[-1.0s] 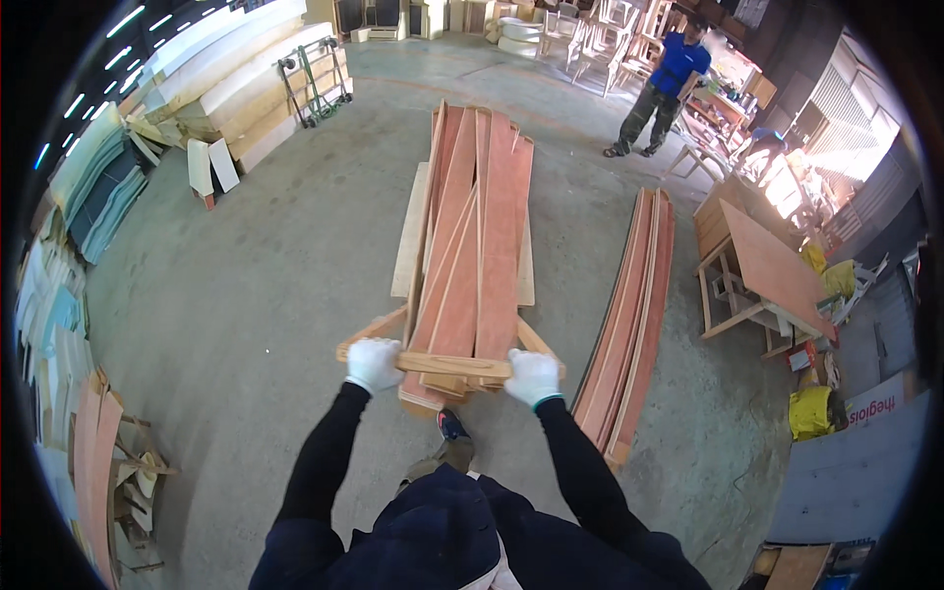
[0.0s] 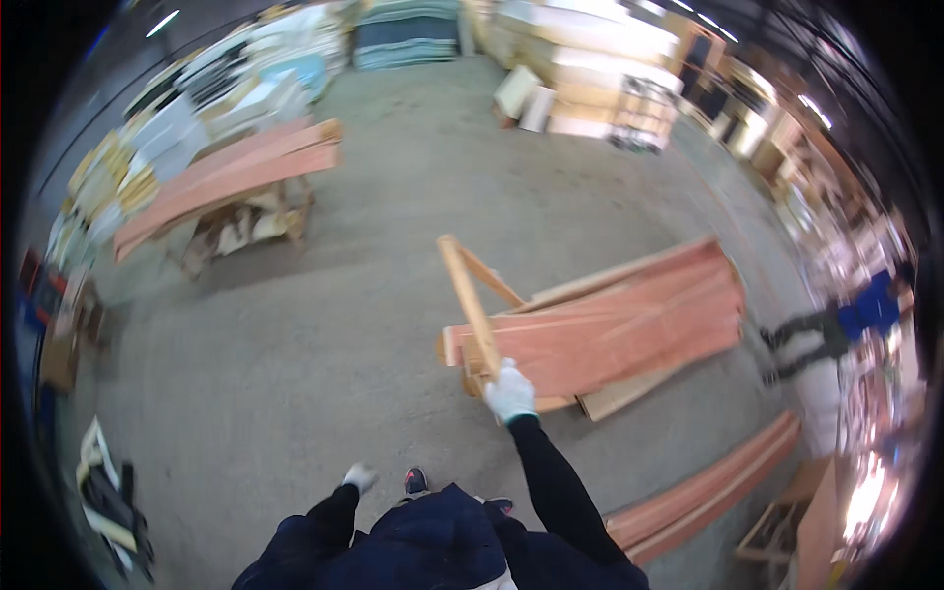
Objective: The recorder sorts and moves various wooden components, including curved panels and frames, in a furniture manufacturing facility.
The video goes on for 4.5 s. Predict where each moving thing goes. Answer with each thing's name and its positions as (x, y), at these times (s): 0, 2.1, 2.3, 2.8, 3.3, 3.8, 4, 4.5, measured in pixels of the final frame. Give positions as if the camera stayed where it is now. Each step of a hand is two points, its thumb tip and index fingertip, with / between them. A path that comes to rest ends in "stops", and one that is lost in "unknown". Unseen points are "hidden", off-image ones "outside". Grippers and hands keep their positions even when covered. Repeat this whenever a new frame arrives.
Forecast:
curved reddish plywood panel: (608, 344) (608, 344) (608, 344) (608, 344) (618, 340) (623, 340) (654, 337) (722, 466)
right hand: (482, 376)/(493, 366) (818, 535)/(839, 520) (674, 456)/(686, 448) (564, 508)/(571, 511) (550, 440)/(553, 443) (562, 406)/(562, 413) (578, 394)/(581, 407) (652, 527)/(650, 524)

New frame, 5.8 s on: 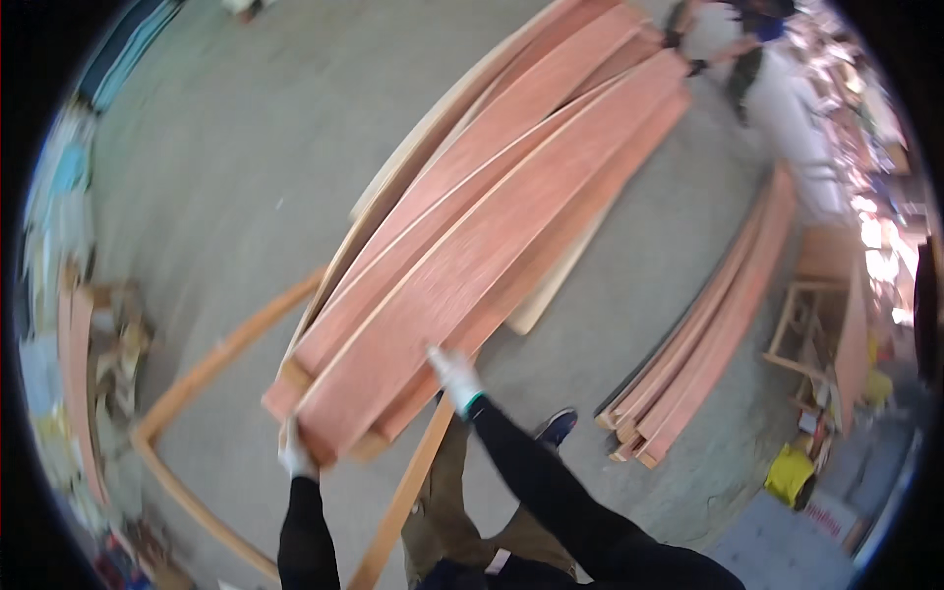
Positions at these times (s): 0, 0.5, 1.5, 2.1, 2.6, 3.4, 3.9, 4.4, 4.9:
curved reddish plywood panel: (479, 251) (621, 265) hidden hidden hidden hidden hidden hidden hidden
curved reddish plywood panels with end block: (428, 236) (428, 236) (499, 216) (479, 213) (481, 247) (518, 241) (657, 276) (731, 364) (731, 366)
left hand: (295, 415)/(299, 410) (453, 447)/(459, 436) (355, 367)/(318, 380) (314, 353)/(310, 362) (314, 394)/(305, 400) (268, 387)/(282, 391) (319, 354)/(334, 369) (476, 440)/(465, 427) (464, 444)/(446, 420)
right hand: (437, 346)/(442, 350) (571, 402)/(556, 396) (691, 479)/(693, 488) (496, 391)/(505, 380) (395, 325)/(410, 312) (401, 321)/(411, 308) (636, 337)/(626, 326) (700, 416)/(696, 414) (660, 436)/(662, 431)

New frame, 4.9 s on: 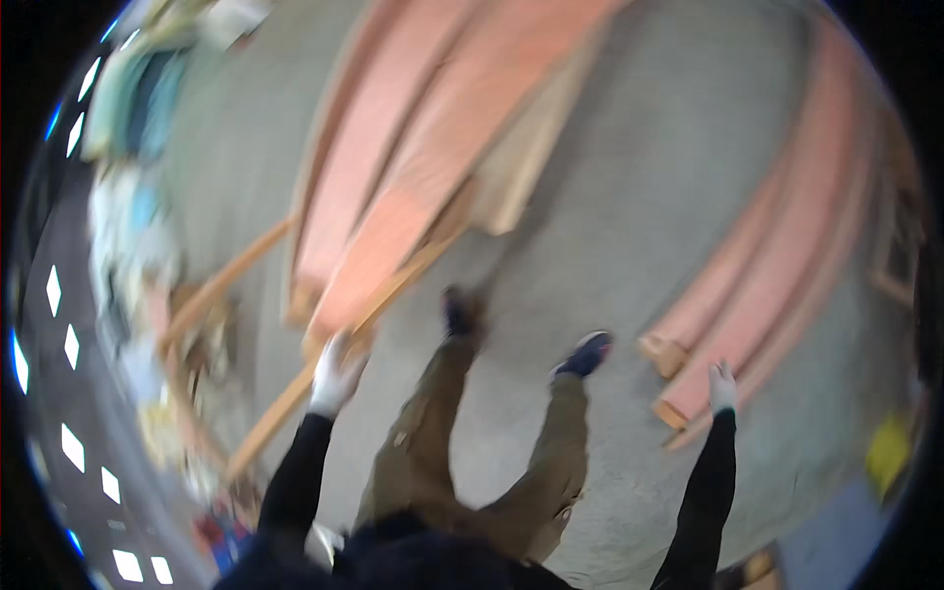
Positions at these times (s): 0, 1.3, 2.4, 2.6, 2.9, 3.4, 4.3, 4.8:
curved reddish plywood panels with end block: (797, 251) (795, 208) (795, 208) (795, 208) hidden hidden hidden hidden
curved reddish panel with rounded end block: (376, 125) (380, 152) (482, 38) (705, 126) (810, 272) (799, 248) (762, 197) (762, 197)
bundle of curved reddish plywood panels: (457, 140) (457, 140) (457, 140) (457, 140) (457, 140) (457, 140) (451, 159) (430, 150)
left hand: (362, 355)/(347, 332) (299, 315)/(323, 320) (302, 260)/(319, 245) (549, 333)/(560, 318) (699, 431)/(706, 410) (536, 321)/(529, 288) (361, 309)/(362, 289) (340, 323)/(340, 299)
right hand: (707, 361)/(716, 355) (384, 223)/(419, 201) (369, 335)/(390, 301) (545, 382)/(558, 359) (689, 444)/(687, 435) (643, 410)/(655, 403) (413, 224)/(427, 223) (407, 227)/(410, 221)

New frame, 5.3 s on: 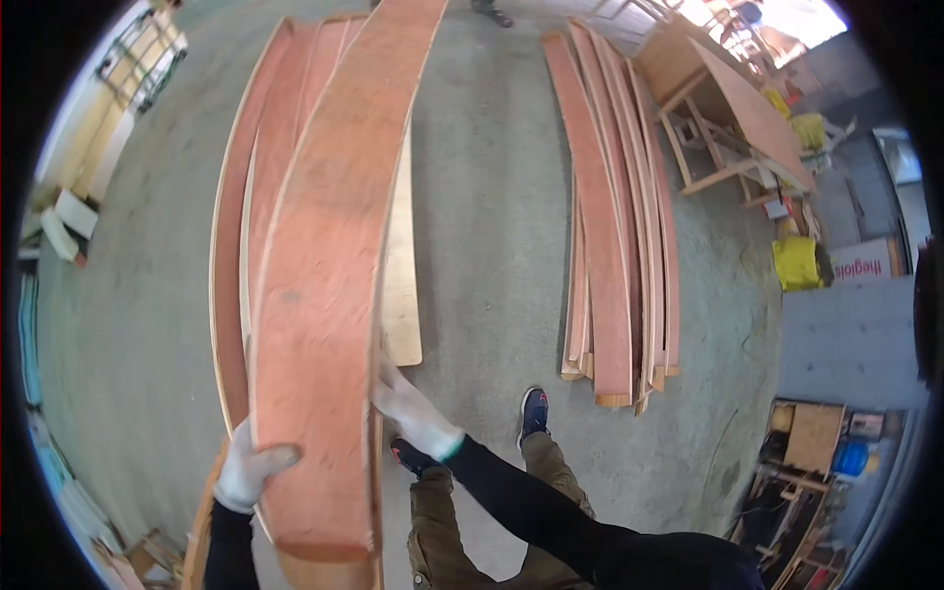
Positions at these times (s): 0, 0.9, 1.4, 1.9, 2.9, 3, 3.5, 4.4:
bundle of curved reddish plywood panels: (332, 251) (646, 230) (627, 219) hidden hidden hidden hidden hidden
curved orange-red panel with rounded end block: (315, 318) (315, 318) (337, 310) (339, 318) (361, 229) (411, 226) (599, 189) (640, 195)
curved reddish panel with pale edge: (227, 236) (227, 236) (227, 236) (227, 236) (220, 311) (231, 308) (229, 272) (233, 346)
left hand: (301, 455)/(295, 407) (606, 364)/(580, 348) (311, 437)/(291, 437) (330, 502)/(341, 504) (279, 508)/(270, 516) (277, 507)/(259, 512) (306, 522)/(289, 520) (303, 530)/(288, 542)
right hand: (381, 393)/(375, 347) (646, 384)/(663, 361) (599, 364)/(614, 343) (357, 406)/(371, 388) (330, 325)/(328, 322) (374, 305)/(374, 303) (632, 283)/(627, 289) (664, 338)/(680, 328)

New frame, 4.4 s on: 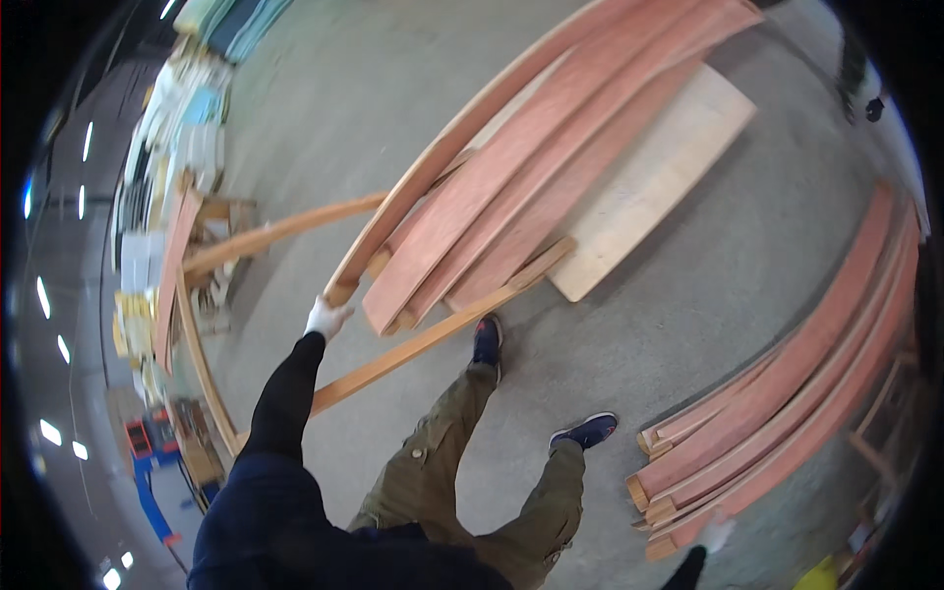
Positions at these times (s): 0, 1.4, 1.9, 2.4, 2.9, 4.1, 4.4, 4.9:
curved reddish panel with pale edge: (450, 140) (573, 123) stops
rough reddish plywood strip: (509, 155) (499, 209) (523, 176) (656, 184) (809, 406) (756, 403) (743, 424) (709, 370)
curved reddish panel with rounded end block: hidden hidden hidden hidden (804, 430) (804, 430) (773, 458) (732, 406)
left hand: (351, 305)/(331, 300) (363, 335)/(378, 337) (315, 288)/(348, 295) (449, 295)/(480, 283) (680, 521)/(687, 509) (504, 399)/(516, 384) (521, 409)/(530, 395) (622, 420)/(611, 415)
right hand: (718, 507)/(732, 516) (453, 206)/(467, 211) (442, 210)/(454, 202) (633, 286)/(636, 285) (686, 524)/(683, 521) (668, 490)/(697, 495) (706, 519)/(712, 537) (676, 467)/(669, 480)

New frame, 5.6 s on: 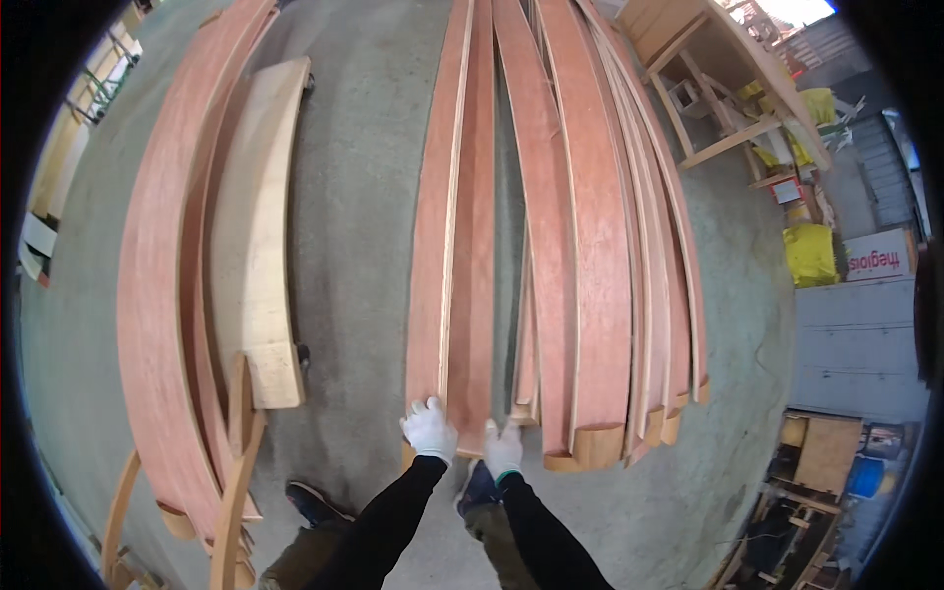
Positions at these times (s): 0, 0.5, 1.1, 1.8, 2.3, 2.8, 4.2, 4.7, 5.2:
rough reddish plywood strip: (475, 229) (481, 206) (481, 206) hidden hidden hidden hidden hidden hidden
curved reddish panel with rounded end block: (435, 221) (438, 193) (438, 193) (438, 193) (438, 193) (438, 193) hidden hidden hidden
bundle of wide reddish plywood panels: hidden (209, 385) (209, 385) (209, 385) (192, 315) (179, 343) (152, 289) (404, 193) (543, 191)
left hand: (442, 417)/(432, 405) (524, 480)/(512, 459) (218, 520)/(199, 511) (256, 514)/(276, 527) (246, 510)/(260, 503) (210, 524)/(221, 518) (171, 555)/(183, 541) (336, 576)/(339, 541) (534, 521)/(524, 496)
right hand: (487, 418)/(501, 413) (471, 499)/(479, 490) (356, 491)/(380, 470) (219, 441)/(237, 414) (238, 462)/(270, 437) (184, 383)/(194, 378) (129, 397)/(139, 392) (373, 304)/(360, 301) (608, 390)/(631, 345)

